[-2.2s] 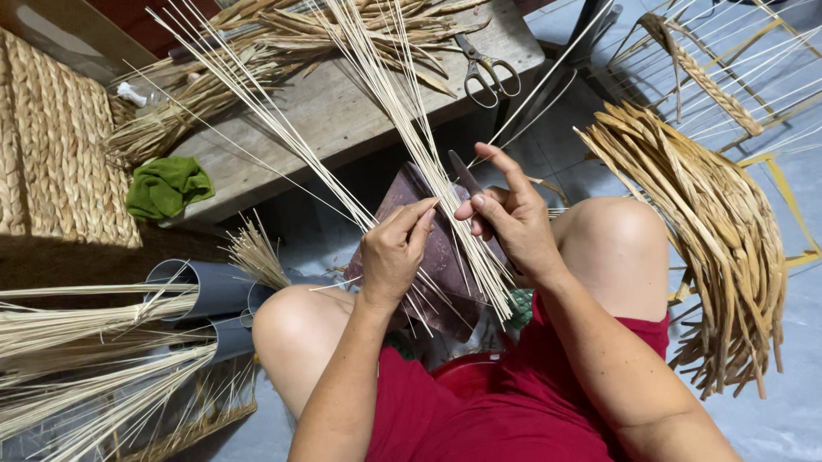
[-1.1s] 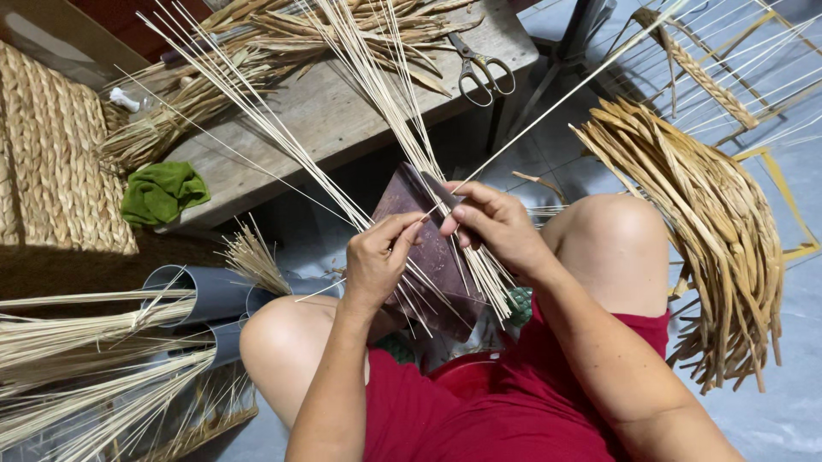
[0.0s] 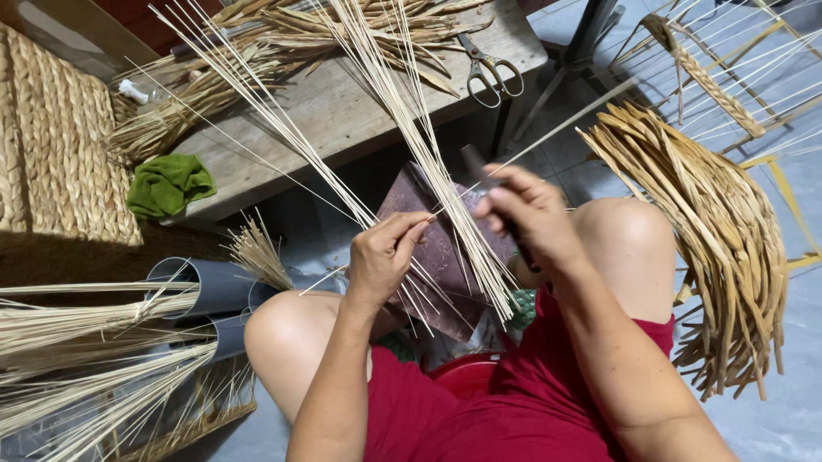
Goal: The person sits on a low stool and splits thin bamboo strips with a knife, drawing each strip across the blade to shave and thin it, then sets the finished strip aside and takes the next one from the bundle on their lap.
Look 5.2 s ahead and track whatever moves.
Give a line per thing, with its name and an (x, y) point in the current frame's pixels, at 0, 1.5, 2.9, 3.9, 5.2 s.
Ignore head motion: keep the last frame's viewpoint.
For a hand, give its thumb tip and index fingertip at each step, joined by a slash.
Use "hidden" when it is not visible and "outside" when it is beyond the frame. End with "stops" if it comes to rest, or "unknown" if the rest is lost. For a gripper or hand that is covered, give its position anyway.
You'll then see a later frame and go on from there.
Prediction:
black-handled knife: (501, 208) (531, 197) (668, 218) (637, 361) (486, 182)
thin bamboo strip: (460, 196) (304, 176) hidden hidden hidden
left hand: (423, 223)/(429, 214) (346, 213)/(349, 207) (311, 423)/(301, 432) (266, 291)/(267, 283) (296, 243)/(295, 235)
right hand: (495, 192)/(484, 170) (526, 175)/(514, 156) (684, 189)/(678, 171) (605, 360)/(617, 363) (474, 208)/(482, 195)

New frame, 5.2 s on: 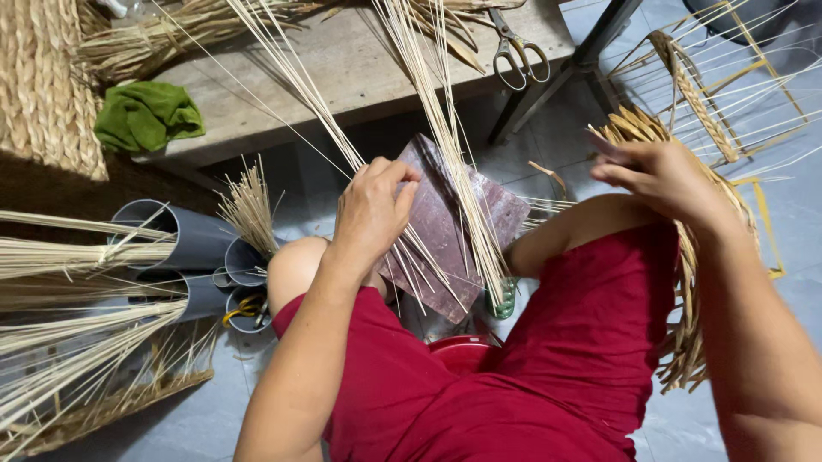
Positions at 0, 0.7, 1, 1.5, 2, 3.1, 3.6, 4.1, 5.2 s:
black-handled knife: (614, 151) (491, 150) (500, 157) (539, 131) (530, 126) (609, 101) (542, 130) (665, 52) (628, 63)
thin bamboo strip: hidden hidden hidden (514, 116) (502, 90) (553, 81) (497, 104) (432, 114) (472, 101)
left hand: (413, 186)/(411, 177) (484, 394)/(522, 372) unknown
right hand: (597, 176)/(599, 165) (481, 155)/(488, 154) (491, 164)/(497, 162) (518, 134)/(519, 137) (500, 112)/(491, 118) (606, 70)/(585, 55) (536, 102)/(519, 84) (670, 18)/outside (624, 40)/(604, 17)

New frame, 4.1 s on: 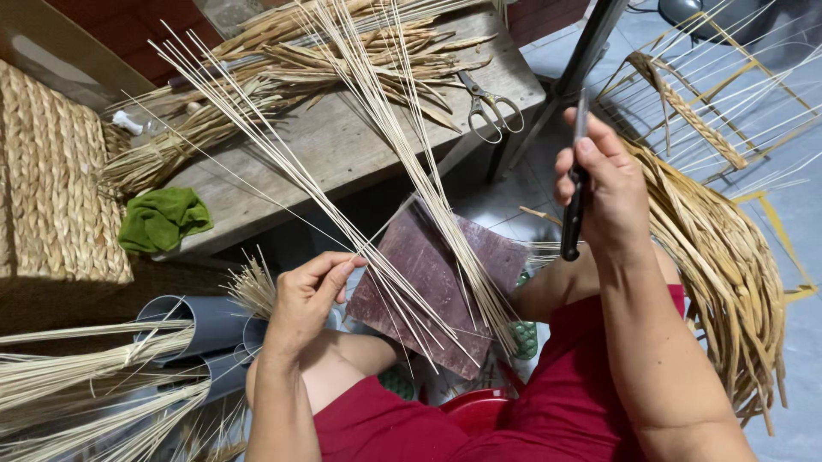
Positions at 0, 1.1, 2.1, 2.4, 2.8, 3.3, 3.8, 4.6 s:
black-handled knife: (577, 175) (539, 193) (472, 240) (486, 232) (485, 232) (532, 199) (491, 230) (497, 223)
thin bamboo strip: (360, 259) (394, 244) (412, 242) (407, 240) (413, 239) (404, 245) (408, 237) (412, 245)
left hand: (352, 266)/(364, 261) (391, 252)/(399, 244) (408, 247)/(414, 236) (405, 243)/(409, 234) (410, 246)/(415, 234) (400, 249)/(404, 239) (406, 244)/(410, 238) (406, 252)/(413, 245)
right hand: (571, 146)/(557, 120) (528, 175)/(509, 149) (468, 225)/(448, 206) (477, 215)/(461, 196) (474, 216)/(458, 197) (527, 174)/(517, 147) (485, 210)/(467, 183) (488, 207)/(470, 182)

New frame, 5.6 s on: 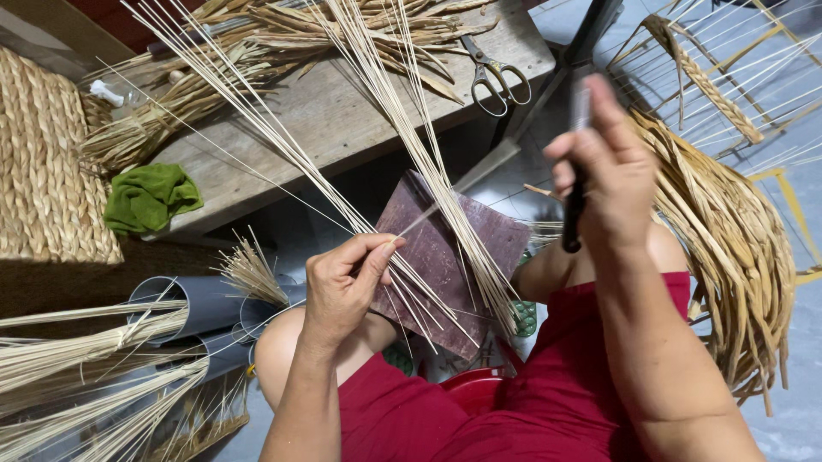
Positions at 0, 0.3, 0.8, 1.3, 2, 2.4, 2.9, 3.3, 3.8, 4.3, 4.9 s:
black-handled knife: (577, 167) (502, 235) (481, 236) (463, 238) (519, 206) (473, 238) (595, 177) (537, 220) (574, 183) (551, 197) (579, 172)
thin bamboo strip: (396, 239) (408, 234) (419, 236) (413, 218) (399, 224) (420, 222) (414, 232) (445, 230) (449, 233) (465, 222) (482, 182)
left hand: (392, 245)/(398, 239) (405, 242)/(410, 234) (414, 242)/(421, 230) (408, 231)/(412, 214) (392, 234)/(398, 218) (410, 232)/(414, 220) (407, 239)/(411, 226) (438, 236)/(442, 223) (430, 241)/(435, 231) (441, 238)/(447, 227) (412, 233)/(417, 224)
right hand: (571, 139)/(583, 87) (494, 212)/(476, 166) (471, 219)/(451, 195) (458, 234)/(450, 200) (512, 177)/(505, 135) (468, 229)/(454, 184) (582, 156)/(567, 119) (520, 197)/(498, 173) (573, 162)/(560, 133) (545, 182)/(524, 156) (573, 157)/(563, 124)

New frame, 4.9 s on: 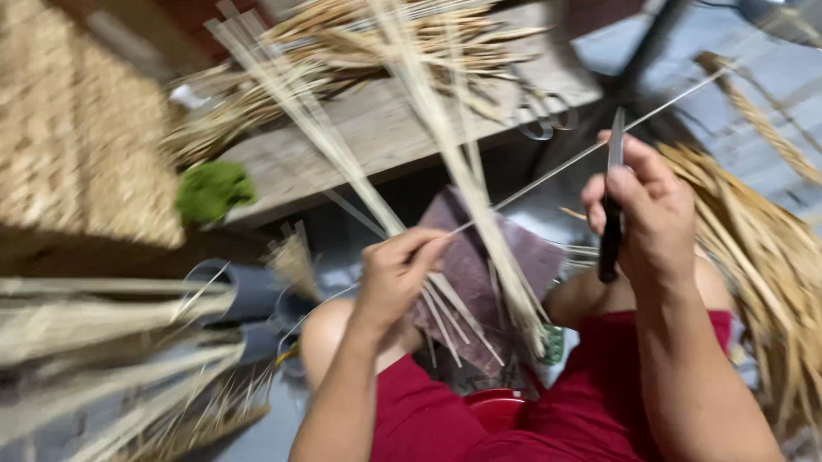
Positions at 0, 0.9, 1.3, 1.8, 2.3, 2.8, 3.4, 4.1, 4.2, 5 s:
black-handled knife: (613, 195) (552, 208) (524, 212) (531, 218) (572, 218) (538, 241) (491, 246) (548, 215) (531, 228) (521, 241)
thin bamboo strip: (514, 198) (459, 210) (455, 209) (484, 198) (526, 192) (540, 193) (512, 205) (516, 190) (523, 188) (524, 188)
left hand: (443, 241)/(448, 233) (396, 248)/(404, 241) (398, 244)/(404, 237) (411, 243)/(417, 235) (435, 248)/(440, 241) (441, 252)/(447, 244) (446, 245)/(450, 237) (432, 242)/(437, 236) (437, 243)/(442, 237) (440, 246)/(446, 239)
right hand: (607, 179)/(599, 147) (540, 182)/(538, 173) (516, 192)/(516, 177) (519, 202)/(509, 180) (561, 196)/(550, 169) (526, 228)/(509, 202) (502, 233)/(487, 208) (539, 199)/(528, 172) (518, 216)/(506, 190) (509, 225)/(494, 200)

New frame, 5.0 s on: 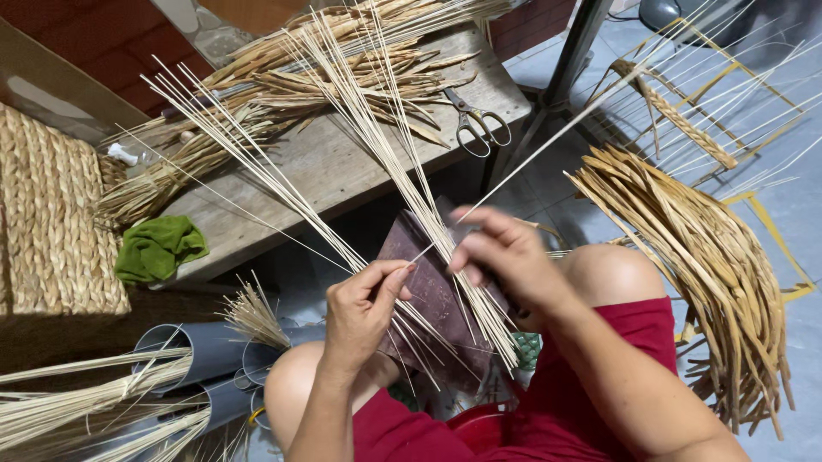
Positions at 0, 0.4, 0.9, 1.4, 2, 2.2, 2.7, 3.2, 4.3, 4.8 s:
black-handled knife: (483, 257) (477, 260) (447, 266) (439, 276) (472, 261) (506, 234) (495, 243) (476, 251) (525, 234) (577, 206)
thin bamboo strip: (478, 204) (481, 200) (483, 187) (496, 183) (503, 164) (515, 166) (508, 169) (496, 181) (462, 223) (240, 232)
left hand: (404, 272)/(409, 264) (408, 270)/(415, 259) (409, 268)/(418, 261) (410, 263)/(411, 257) (402, 269)/(406, 262) (399, 274)/(405, 265) (394, 279)/(400, 271) (390, 275)/(381, 248) (378, 286)/(383, 267) (273, 261)/(283, 249)
right hand: (469, 242)/(451, 219) (460, 247)/(442, 225) (448, 258)/(429, 234) (438, 269)/(416, 246) (460, 241)/(440, 218) (488, 218)/(471, 194) (480, 224)/(462, 204) (468, 230)/(452, 208) (514, 212)/(502, 190) (575, 179)/(568, 152)

